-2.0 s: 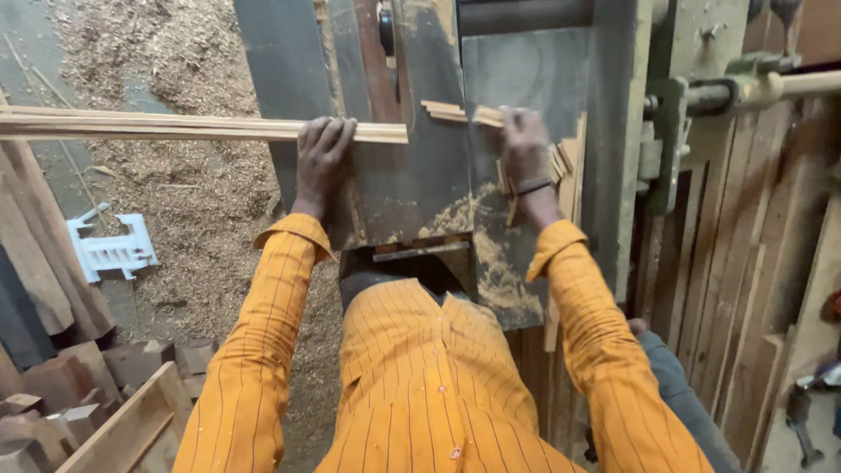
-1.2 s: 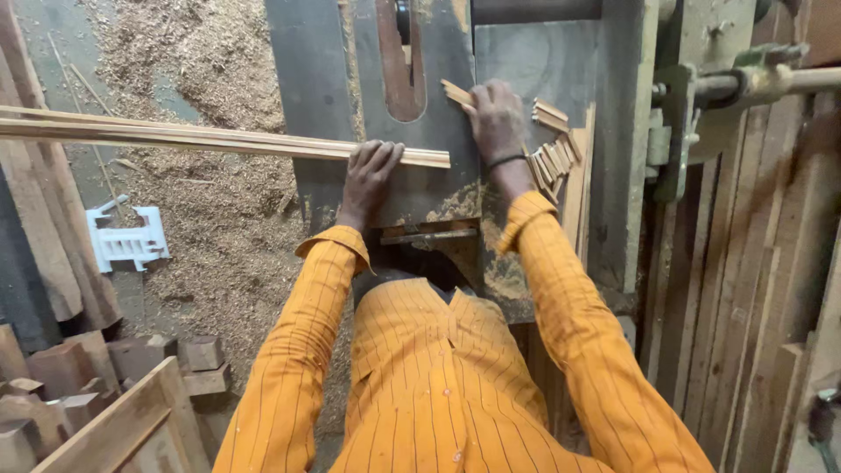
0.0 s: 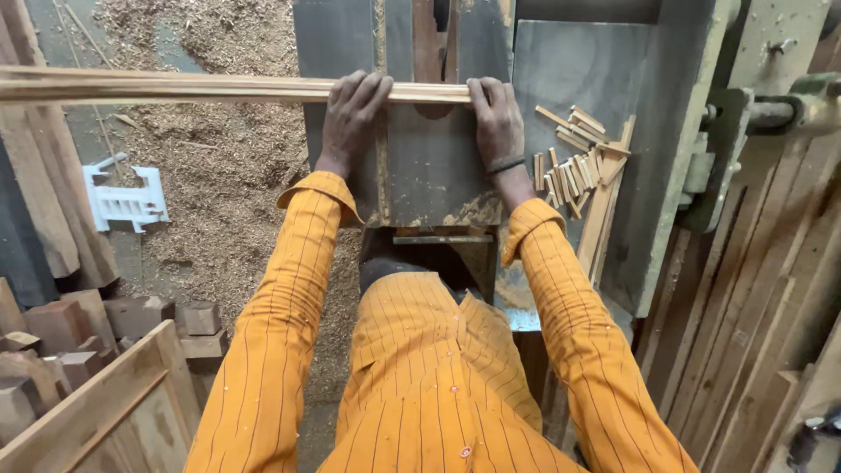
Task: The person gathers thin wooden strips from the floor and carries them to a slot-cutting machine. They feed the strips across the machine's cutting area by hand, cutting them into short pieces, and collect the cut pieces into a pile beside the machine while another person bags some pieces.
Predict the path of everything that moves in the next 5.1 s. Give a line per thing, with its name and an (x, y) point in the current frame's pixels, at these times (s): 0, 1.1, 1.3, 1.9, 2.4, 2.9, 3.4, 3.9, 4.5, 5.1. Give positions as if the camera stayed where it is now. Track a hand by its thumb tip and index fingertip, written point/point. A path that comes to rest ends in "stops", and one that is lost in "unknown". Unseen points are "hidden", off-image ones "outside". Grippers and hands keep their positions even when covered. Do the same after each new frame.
bundle of long thin wooden strips: (243, 89) (228, 24) (239, 51) (239, 119) (234, 104) (234, 103) (249, 46) (236, 14) (235, 97) (241, 132)
bunch of short wooden pieces: hidden (466, 45) (486, 110) (494, 119) (538, 125) (538, 125) (538, 125) hidden hidden hidden
bunch of short wooden pieces: hidden hidden hidden hidden hidden hidden hidden (461, 21) (538, 130) (546, 133)
left hand: (393, 88)/(397, 63) (382, 22)/outside (392, 66)/(396, 45) (403, 161)/(417, 133) (432, 156)/(451, 130) (407, 124)/(417, 98) (393, 56)/(396, 33) (390, 11)/outside (404, 129)/(412, 111) (427, 156)/(437, 131)
right hand: (479, 100)/(471, 73) (486, 53)/(478, 24) (500, 120)/(497, 94) (491, 125)/(503, 104) (477, 170)/(477, 138) (485, 144)/(477, 113) (481, 68)/(469, 39) (482, 34)/outside (542, 141)/(545, 115) (490, 146)/(490, 124)

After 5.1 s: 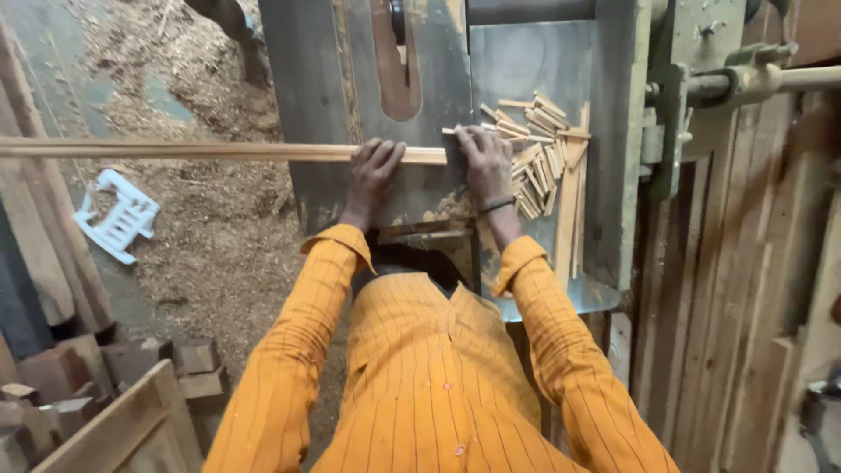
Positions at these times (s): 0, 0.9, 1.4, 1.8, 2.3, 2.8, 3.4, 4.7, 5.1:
bundle of long thin wooden strips: (223, 151) (190, 151) (206, 98) (216, 76) (200, 55) (202, 112) (205, 164) (215, 74) (199, 53)
bunch of short wooden pieces: hidden hidden hidden hidden (422, 44) (450, 148) (495, 147) stops
left hand: (402, 160)/(407, 136) (387, 151)/(395, 124) (372, 97)/(373, 73) (366, 62)/(367, 41) (350, 35)/(360, 9) (376, 118)/(380, 100) (407, 180)/(416, 152) (363, 66)/(368, 43) (356, 40)/(363, 18)
right hand: (459, 146)/(456, 126) (442, 161)/(431, 133) (438, 105)/(429, 76) (441, 68)/(428, 39) (437, 46)/(428, 18) (468, 151)/(460, 128) (443, 183)/(436, 153) (440, 63)/(428, 32) (441, 46)/(430, 16)

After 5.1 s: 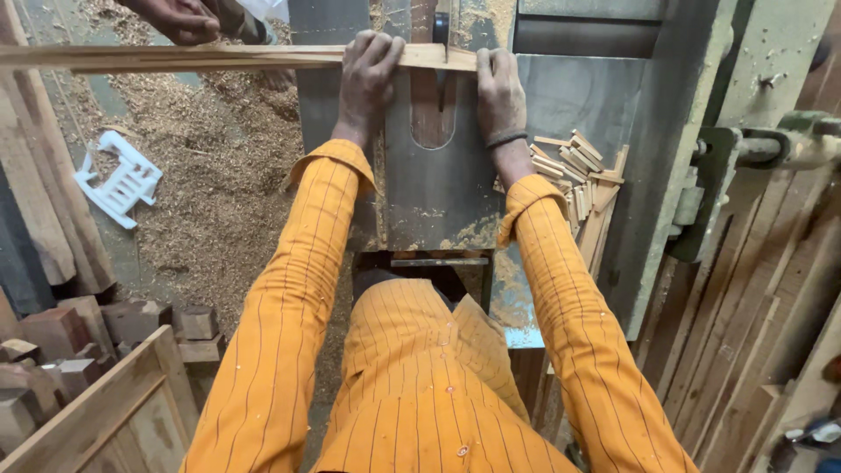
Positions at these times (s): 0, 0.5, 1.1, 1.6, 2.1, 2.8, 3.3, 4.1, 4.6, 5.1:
bundle of long thin wooden strips: (226, 58) (198, 88) (170, 210) (206, 200) (191, 193) (225, 84) (225, 63) (184, 80) (183, 208) (197, 220)
bunch of short wooden pieces: (463, 59) (466, 129) (352, 111) hidden hidden hidden hidden hidden hidden hidden
bunch of short wooden pieces: hidden hidden hidden hidden hidden hidden (461, 56) (466, 42) (428, 149) (377, 79)
left hand: (395, 52)/(406, 31) (386, 96)/(392, 73) (393, 219)/(396, 199) (404, 207)/(413, 181) (371, 191)/(373, 169) (393, 83)/(395, 62) (383, 45)/(390, 22) (391, 35)/(393, 15) (398, 225)/(406, 204) (414, 228)/(420, 204)
right hand: (485, 67)/(478, 34) (487, 137)/(476, 107) (376, 127)/(361, 87) (442, 205)/(433, 179) (451, 201)/(442, 176) (473, 95)/(465, 67) (475, 63)/(466, 33) (483, 54)/(472, 23) (442, 159)/(428, 134) (433, 160)/(431, 130)

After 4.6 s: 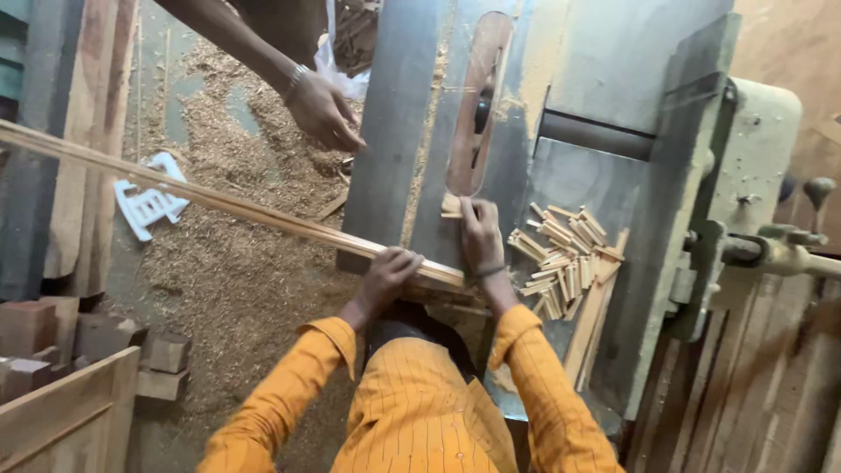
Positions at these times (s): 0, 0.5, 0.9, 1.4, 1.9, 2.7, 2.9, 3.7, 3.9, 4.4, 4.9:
bundle of long thin wooden strips: (234, 206) (239, 222) (256, 211) (277, 160) (312, 117) (287, 112) (252, 166) (258, 198) (262, 195) (279, 160) (319, 113)
bunch of short wooden pieces: (455, 206) (425, 142) hidden hidden hidden hidden hidden hidden hidden hidden hidden
bunch of short wooden pieces: hidden hidden hidden hidden hidden (496, 178) (462, 219) hidden hidden hidden hidden
left hand: (415, 267)/(427, 248) (428, 275)/(439, 252) (429, 260)/(442, 238) (416, 183)/(422, 172) (423, 141)/(431, 124) (406, 135)/(420, 126) (388, 208)/(400, 196) (412, 236)/(426, 215) (412, 231)/(430, 208) (422, 189)/(431, 173) (426, 139)/(439, 124)
right hand: (465, 216)/(458, 192) (457, 216)/(461, 189) (476, 274)/(471, 250) (495, 214)/(493, 191) (509, 169)/(503, 144) (510, 188)/(507, 165) (478, 223)/(473, 198) (469, 248)/(468, 222) (476, 246)/(472, 224) (495, 216)/(494, 191) (508, 171)/(504, 146)

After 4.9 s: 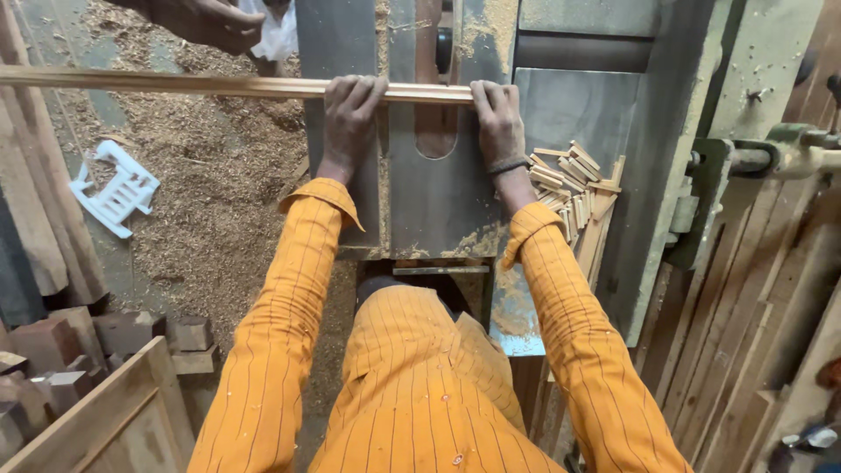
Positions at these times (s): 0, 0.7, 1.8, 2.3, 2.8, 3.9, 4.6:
bundle of long thin wooden strips: (243, 85) (207, 144) (223, 157) (243, 94) (240, 66) (206, 227) (221, 149)
bunch of short wooden pieces: hidden hidden hidden hidden (462, 71) (379, 60) hidden
left hand: (380, 90)/(390, 69) (369, 151)/(373, 134) (405, 176)/(420, 146) (400, 109)/(408, 89) (395, 69)/(404, 49) (404, 217)/(408, 194) (391, 157)/(401, 135)
right hand: (482, 104)/(473, 75) (483, 167)/(474, 142) (469, 177)/(459, 155) (477, 120)/(470, 93) (480, 82)/(472, 55) (433, 189)/(433, 164) (476, 166)/(467, 140)

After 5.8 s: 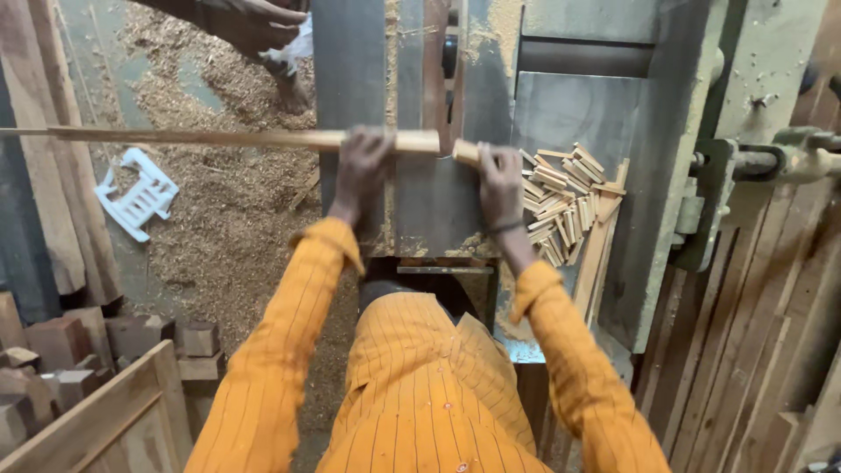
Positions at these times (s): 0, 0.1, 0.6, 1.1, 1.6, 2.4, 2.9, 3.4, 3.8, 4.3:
bundle of long thin wooden strips: (230, 138) (223, 174) (237, 212) (257, 167) (253, 105) (260, 81) (243, 228) (265, 196) (277, 175) (280, 126)
bunch of short wooden pieces: (468, 154) (445, 169) (378, 111) hidden hidden hidden hidden hidden hidden hidden
bunch of short wooden pieces: hidden hidden hidden hidden hidden (472, 79) (379, 135) hidden hidden hidden
left hand: (394, 143)/(397, 124) (396, 194)/(402, 174) (415, 236)/(425, 214) (419, 193)/(432, 169) (413, 127)/(418, 107) (404, 66)/(416, 44) (399, 231)/(406, 207) (423, 205)/(432, 181) (411, 188)/(418, 164) (411, 135)/(421, 120)
right hand: (482, 152)/(476, 128) (460, 170)/(453, 148) (422, 150)/(427, 124) (476, 205)/(467, 180) (481, 139)/(473, 111) (493, 90)/(482, 63) (394, 139)/(384, 112) (451, 202)/(451, 175) (468, 193)/(460, 169) (480, 148)/(473, 125)

